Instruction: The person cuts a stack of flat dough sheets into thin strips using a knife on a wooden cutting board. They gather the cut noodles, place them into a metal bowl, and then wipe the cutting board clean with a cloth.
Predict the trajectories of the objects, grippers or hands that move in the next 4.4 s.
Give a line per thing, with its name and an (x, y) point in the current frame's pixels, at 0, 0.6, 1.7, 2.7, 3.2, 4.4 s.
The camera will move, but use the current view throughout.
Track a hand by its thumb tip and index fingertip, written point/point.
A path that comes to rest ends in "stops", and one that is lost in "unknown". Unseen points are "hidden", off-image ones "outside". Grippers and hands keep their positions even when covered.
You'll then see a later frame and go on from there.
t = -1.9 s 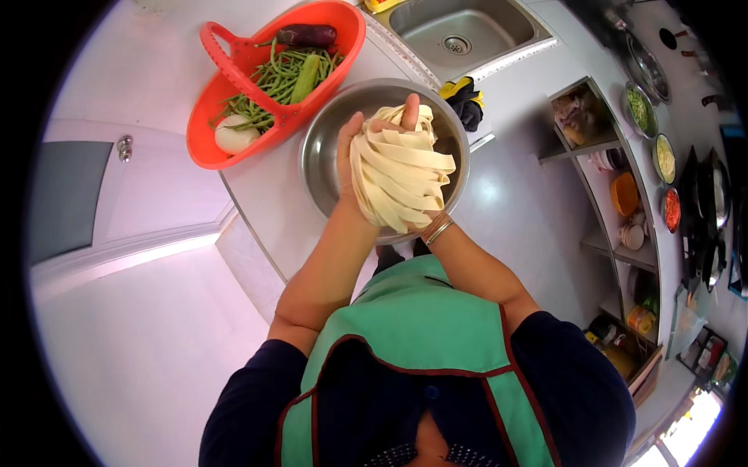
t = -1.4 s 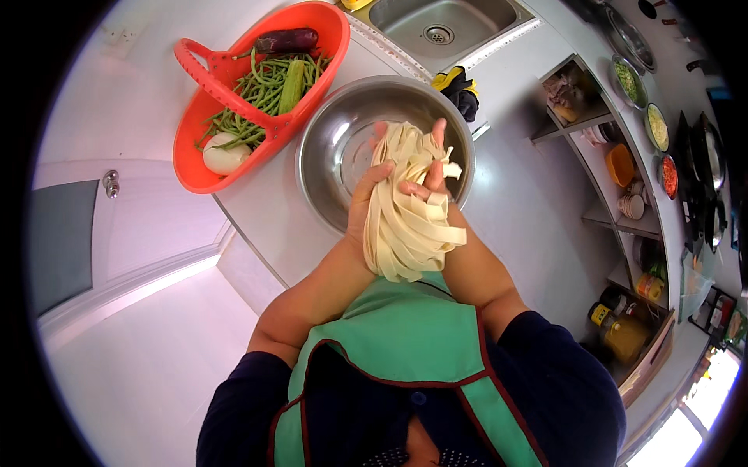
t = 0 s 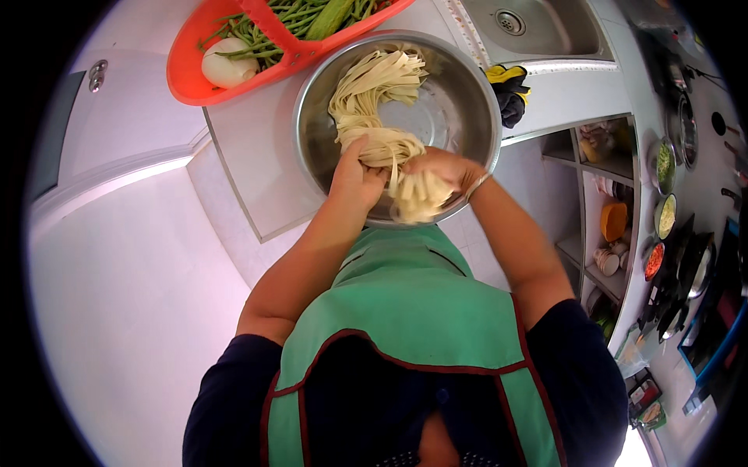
bundle of cut noodles: (383, 134) (396, 113) hidden hidden hidden (374, 78)
long bundle of cut noodles: hidden hidden outside (508, 448) outside (552, 417)
left hand: (366, 135)/(372, 135) (397, 143)/(394, 126) (473, 447)/(481, 445) (487, 436)/(484, 430) (505, 456)/(503, 452) (533, 402)/(538, 406)
right hand: (403, 168)/(390, 160) (444, 146)/(430, 120) (470, 445)/(477, 446) (482, 437)/(480, 433) (495, 446)/(498, 440) (588, 352)/(594, 341)

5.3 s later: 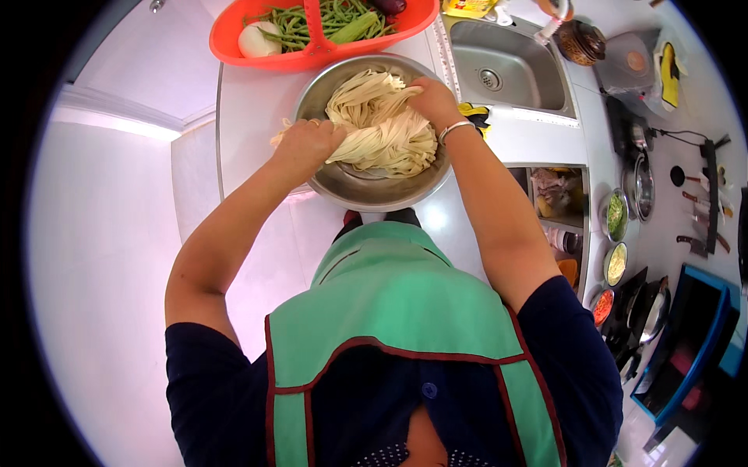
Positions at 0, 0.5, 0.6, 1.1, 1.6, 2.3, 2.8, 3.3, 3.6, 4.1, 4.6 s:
long bundle of cut noodles: (383, 140) (373, 119) (375, 117) (381, 128) (398, 117) (427, 138) (468, 137) hidden hidden hidden hidden
round beige cloth: hidden hidden hidden hidden hidden hidden (666, 76) (666, 76) (666, 76) (654, 64) (685, 61)
left hand: (324, 145)/(335, 135) (317, 131)/(327, 113) (313, 137)/(322, 116) (335, 145)/(342, 130) (367, 156)/(369, 143) (419, 116)/(424, 103) (579, 142)/(580, 138) (658, 89)/(656, 86) (662, 58)/(668, 56) (663, 39)/(665, 38) unknown
right hand: (411, 98)/(410, 86) (393, 94)/(408, 78) (399, 98)/(415, 82) (408, 149)/(414, 149) (397, 138)/(395, 133) (436, 127)/(437, 114) (595, 152)/(597, 143) (675, 121)/(672, 116) (683, 95)/(679, 90) (673, 68)/(671, 63) (700, 75)/(702, 75)

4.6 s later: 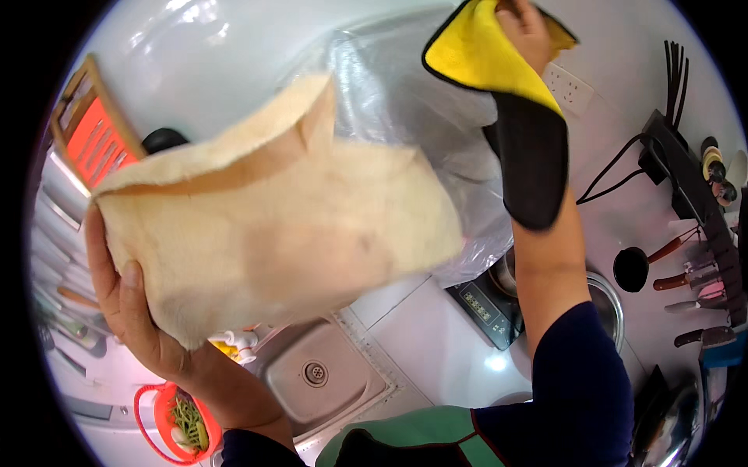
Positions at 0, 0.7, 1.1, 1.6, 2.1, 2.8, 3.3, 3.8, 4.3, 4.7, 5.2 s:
large steel bowl: outside outside outside outside outside outside outside outside (408, 418) (405, 380) (413, 386)
round beige cloth: (280, 222) (211, 460) outside (273, 453) (282, 448) (294, 429) (401, 365) stops
flat yellow and black cloth: (508, 88) (477, 140) stops
small lidded saucepan: (506, 273) (506, 273) (506, 273) (506, 273) (506, 273) (506, 273) (506, 273) (506, 273) (506, 273) (532, 263) (534, 239)
left hand: (128, 263)/(106, 200) outside unknown
right hand: (499, 9)/outside (214, 447)/(186, 424) outside (232, 434)/(233, 427) outside outside/(256, 459) outside outside (546, 387)/(553, 371) (512, 327)/(521, 314) (511, 312)/(525, 293)

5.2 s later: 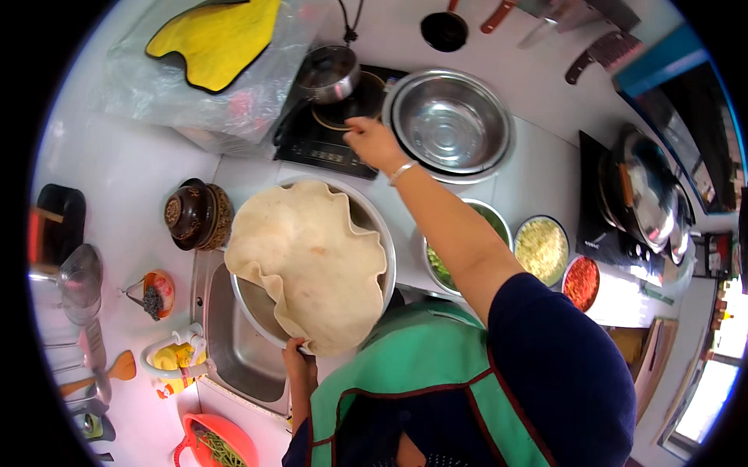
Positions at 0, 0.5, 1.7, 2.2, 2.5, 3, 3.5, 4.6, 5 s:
large steel bowl: (313, 264) (358, 228) (355, 210) (416, 137) (442, 119) (438, 122) (445, 124) stops
shiny steel basin: (450, 123) (447, 121) (462, 117) (601, 149) (609, 172) (568, 180) (573, 158) (461, 115) (468, 119)
left hand: (299, 338)/(299, 331) (326, 312)/(330, 302) (323, 290)/(321, 276) (365, 189)/(366, 185) (407, 156)/(402, 155) (404, 154)/(400, 159) (415, 224)/(419, 218) (393, 123)/(381, 108) (514, 243)/(524, 232)
right hand: (349, 138)/(355, 116) (485, 152)/(515, 138) (515, 113)/(518, 116) (645, 201)/(647, 209) (654, 236)/(656, 238) (620, 238)/(621, 237) (617, 210)/(619, 214) (508, 182)/(501, 171) (547, 287)/(545, 282)

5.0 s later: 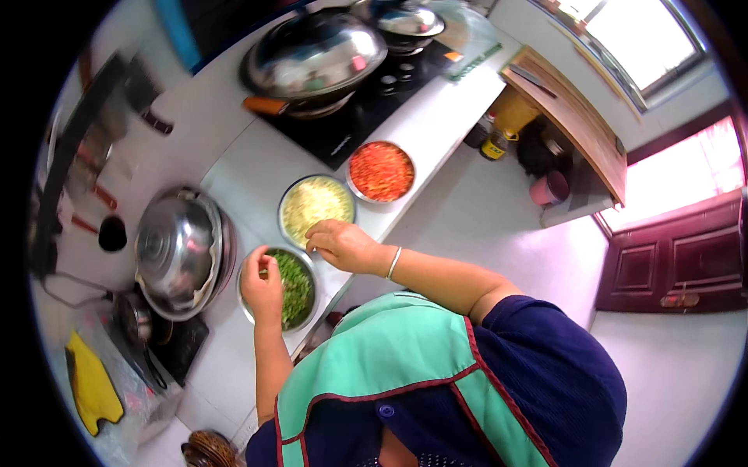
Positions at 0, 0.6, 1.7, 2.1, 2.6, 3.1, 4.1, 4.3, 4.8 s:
wooden-handled cleaver: (532, 81) (532, 81) (527, 75) (516, 74) (515, 80) (342, 12) hidden hidden (86, 95)
left hand: (270, 262)/(264, 248) (499, 189)/(501, 182) (534, 93)/(536, 87) (526, 87)/(526, 86) (513, 82)/(510, 76) (332, 59)/(309, 46) unknown
right hand: (320, 249)/(313, 251) (530, 186)/(527, 184) (546, 91)/(545, 85) (535, 93)/(532, 87) (538, 70)/(532, 59) outside unknown

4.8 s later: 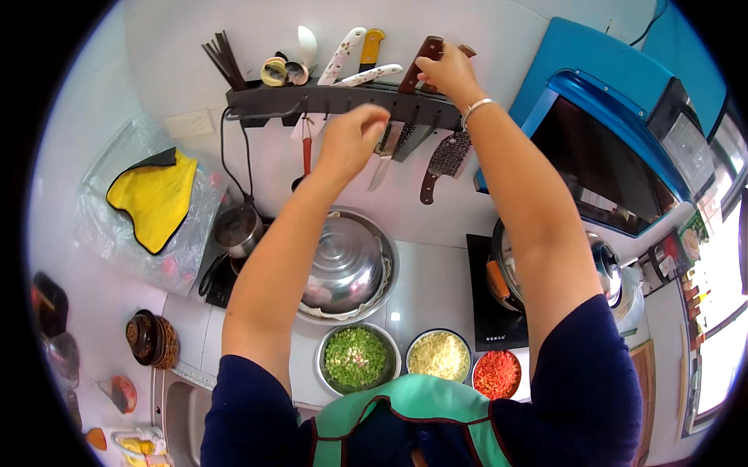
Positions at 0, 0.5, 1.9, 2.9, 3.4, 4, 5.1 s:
wooden-handled cleaver: (409, 88) (381, 148) hidden hidden hidden hidden hidden
black smartphone: (636, 458) (636, 458) (636, 458) (636, 458) (636, 458) (636, 458) (638, 442)
left hand: (378, 125)/(383, 116) (354, 388)/(353, 379) outside outside outside (634, 459)/(634, 459) (661, 444)/(655, 451)
right hand: (419, 59)/(428, 54) (367, 385)/(358, 379) outside outside outside (635, 464)/outside outside

